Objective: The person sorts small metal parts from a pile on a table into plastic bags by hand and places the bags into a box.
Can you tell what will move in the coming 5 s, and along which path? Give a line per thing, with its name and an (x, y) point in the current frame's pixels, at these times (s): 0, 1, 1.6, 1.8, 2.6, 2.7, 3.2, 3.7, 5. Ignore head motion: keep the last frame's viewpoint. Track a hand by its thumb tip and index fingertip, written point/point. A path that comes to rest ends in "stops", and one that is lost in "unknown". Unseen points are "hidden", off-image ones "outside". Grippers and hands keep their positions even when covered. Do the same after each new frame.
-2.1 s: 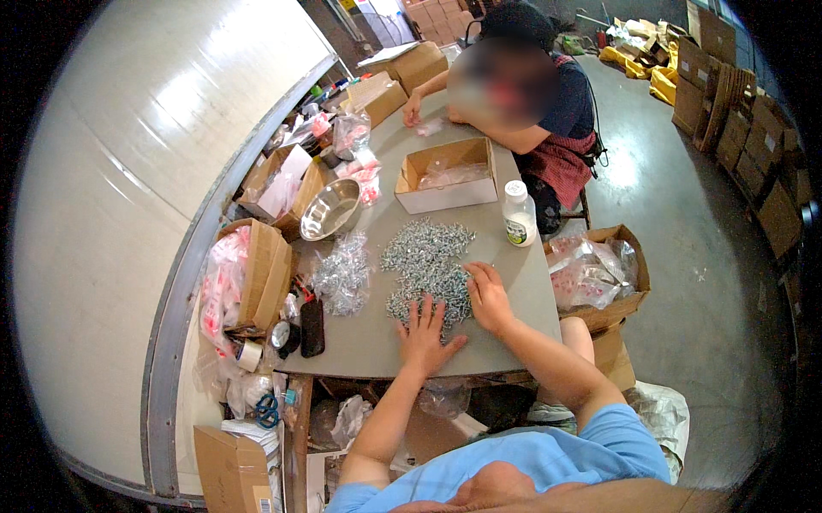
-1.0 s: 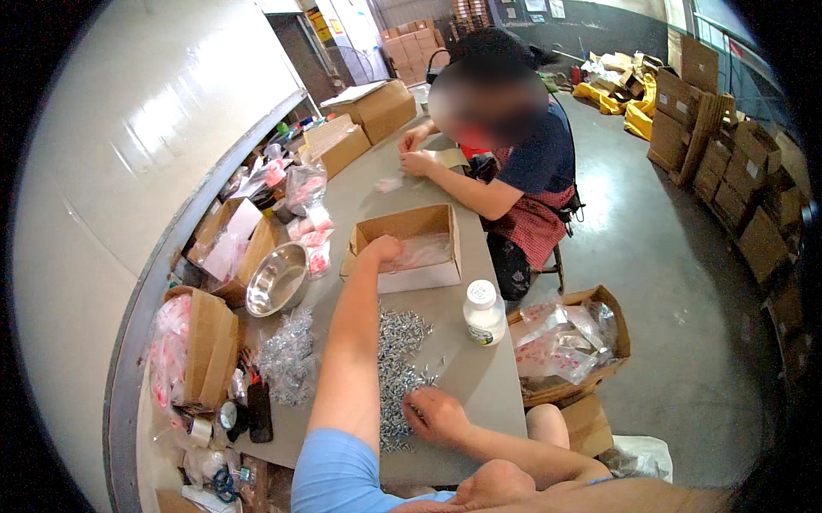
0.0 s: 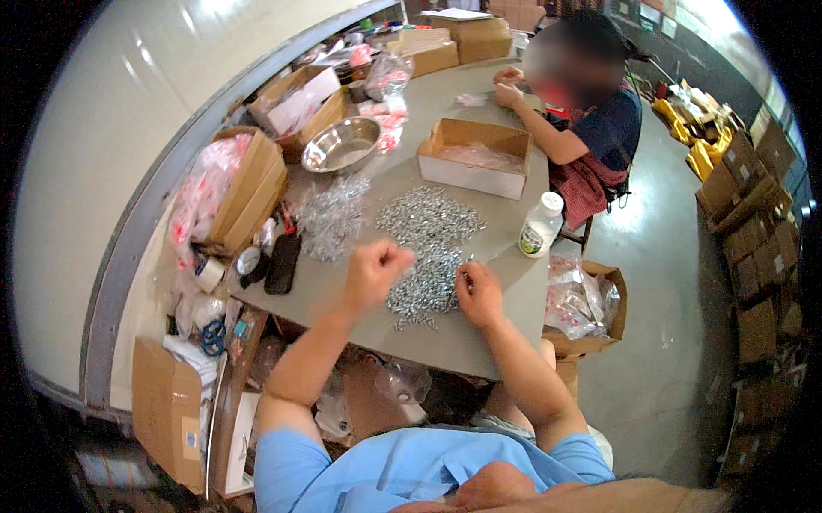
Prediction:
small clear plastic bag: (406, 272) (425, 386) stops
left hand: (408, 254)/(397, 263) (435, 401)/(435, 385) (438, 393)/(436, 382) stops
right hand: (459, 277)/(463, 273) (445, 325)/(447, 315) (430, 320)/(432, 309) (431, 320)/(434, 312) (426, 317)/(429, 306) (427, 318)/(430, 308) (421, 357)/(422, 344) (408, 327)/(412, 310) (463, 311)/(468, 300)

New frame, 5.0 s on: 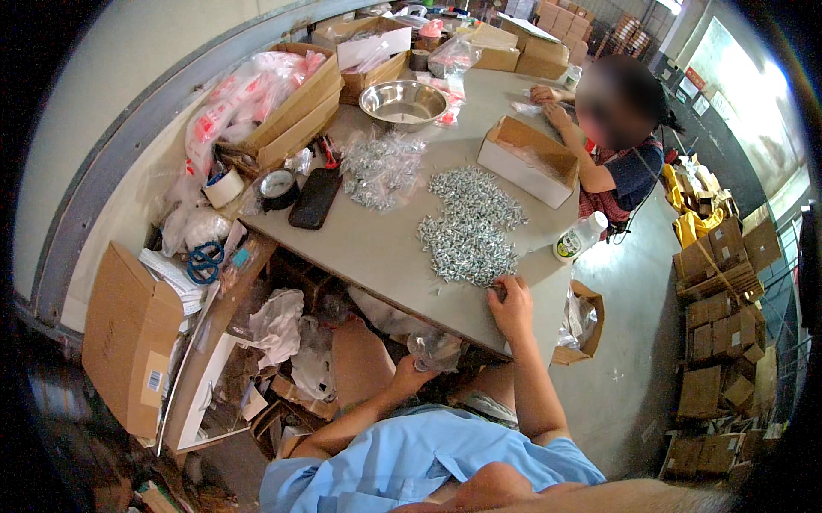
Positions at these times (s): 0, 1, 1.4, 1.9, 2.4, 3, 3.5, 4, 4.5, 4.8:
small clear plastic bag: (425, 359) (423, 359) (425, 359) (423, 357) (398, 398) (426, 415) (444, 424) (431, 247) hidden hidden
left hand: (440, 368)/(437, 358) (440, 370)/(436, 359) (438, 367)/(438, 358) (435, 367)/(428, 360) (412, 427)/(421, 395) (422, 416)/(422, 401) (444, 413)/(439, 413) (426, 235)/(423, 233) (518, 158)/(516, 156) (510, 156)/(507, 155)
right hand: (493, 292)/(499, 283) (486, 292)/(493, 284) (462, 328)/(467, 320) (458, 335)/(460, 330) (410, 416)/(401, 407) (436, 423)/(441, 416) (456, 423)/(458, 418) (489, 348)/(494, 342) (487, 334)/(490, 329) (484, 334)/(486, 326)

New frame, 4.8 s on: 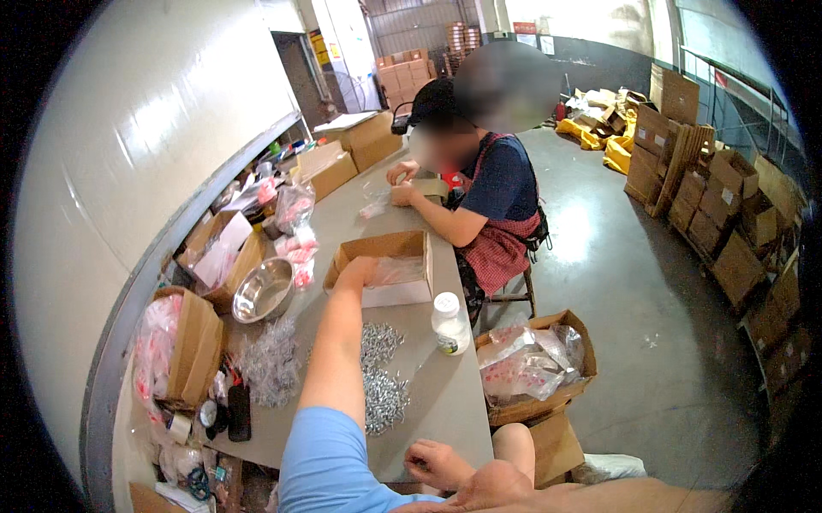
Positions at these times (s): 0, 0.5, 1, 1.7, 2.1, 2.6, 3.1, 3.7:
small clear plastic bag: hidden (359, 266) (359, 327) (328, 500) outside (395, 508) (398, 508) (406, 507)
left hand: (372, 272)/(371, 272) (353, 254)/(349, 252) (354, 313)/(349, 307) (319, 489)/(318, 491) outside outside/(402, 497) outside/(403, 499) (424, 509)/(417, 501)
right hand: (411, 469)/(409, 462) (401, 469)/(402, 464) (410, 466)/(410, 460) (390, 444)/(380, 418) (409, 463)/(399, 440) (404, 455)/(396, 441) (404, 459)/(403, 452) (391, 457)/(389, 440)

